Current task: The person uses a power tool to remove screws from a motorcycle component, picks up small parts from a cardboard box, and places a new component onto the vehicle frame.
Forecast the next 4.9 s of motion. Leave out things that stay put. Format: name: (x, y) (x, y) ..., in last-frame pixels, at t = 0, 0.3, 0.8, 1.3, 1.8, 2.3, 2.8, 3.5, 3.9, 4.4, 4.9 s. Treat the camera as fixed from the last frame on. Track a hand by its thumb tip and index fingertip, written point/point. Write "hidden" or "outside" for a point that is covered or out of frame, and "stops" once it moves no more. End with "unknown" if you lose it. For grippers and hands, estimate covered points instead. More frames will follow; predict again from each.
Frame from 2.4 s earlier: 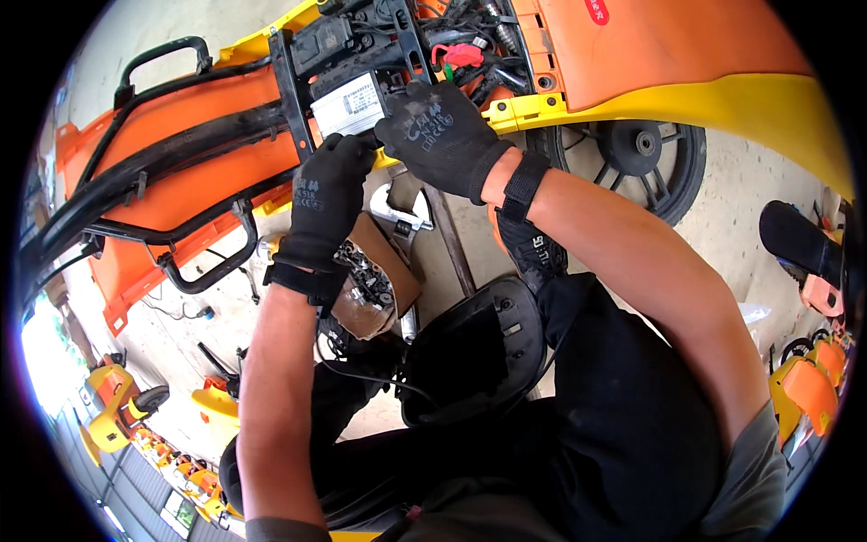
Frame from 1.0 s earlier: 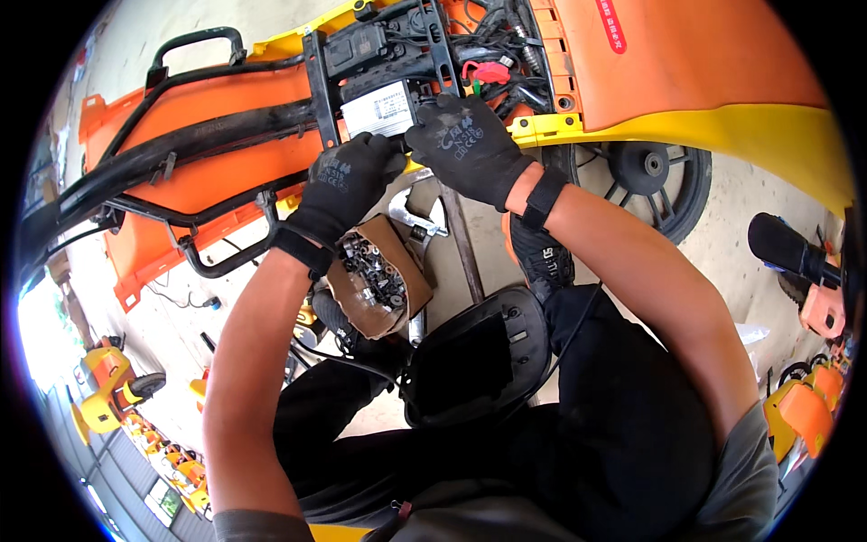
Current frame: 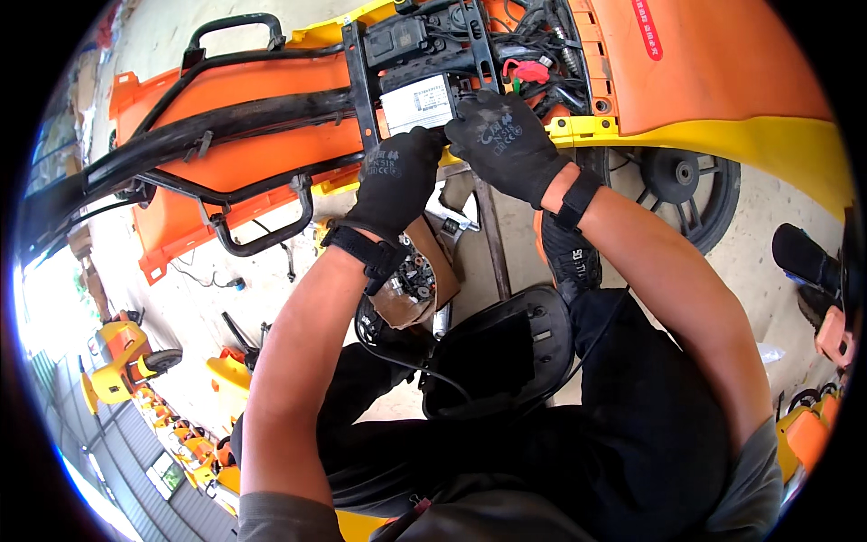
yellow and black cordless impact driver: hidden hidden (323, 252) (325, 258) (334, 338) (296, 505) outside (341, 530) (331, 493) (329, 486) (270, 471)
small metal screwdriver bit: hidden hidden hidden hidden (440, 214) (295, 434) (336, 508) (359, 470) (357, 440) (354, 467) hidden
left hand: (440, 147)/(433, 151) (431, 182)/(413, 187) (342, 260)/(320, 251) (341, 255)/(321, 243) (344, 354)/(340, 310) (323, 492)/(312, 423) (378, 517)/(362, 472) (383, 486)/(379, 454) (374, 474)/(351, 414) (388, 454)/(349, 404) (317, 456)/(302, 374)
right hand: (465, 142)/(465, 136) (469, 141)/(465, 132) (453, 165)/(430, 127) (488, 163)/(476, 143) (472, 209)/(453, 194) (317, 439)/(301, 406) (356, 529)/(332, 484) (357, 485)/(354, 440) (355, 447)/(369, 407) (341, 473)/(352, 440) (235, 334)/(254, 322)

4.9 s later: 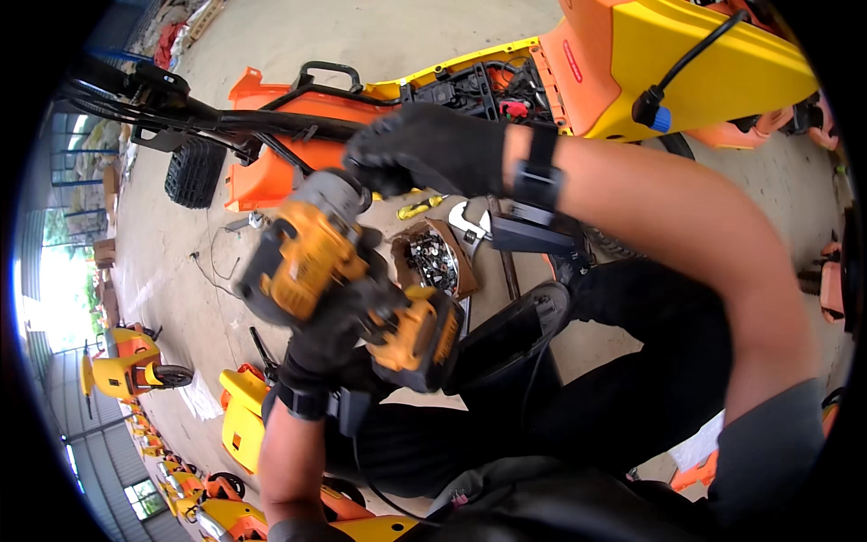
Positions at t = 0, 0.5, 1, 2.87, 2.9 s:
yellow and black cordless impact driver: (332, 271) (384, 221) (396, 209) (384, 203) (384, 203)
left hand: (368, 285)/(371, 237) (404, 222)/(412, 214) (410, 226)/(416, 217) (394, 227)/(401, 222) (395, 227)/(402, 223)
right hand: (361, 164)/(361, 180) (431, 167)/(405, 168) (444, 173)/(425, 163) (446, 166)/(439, 161) (447, 166)/(440, 161)

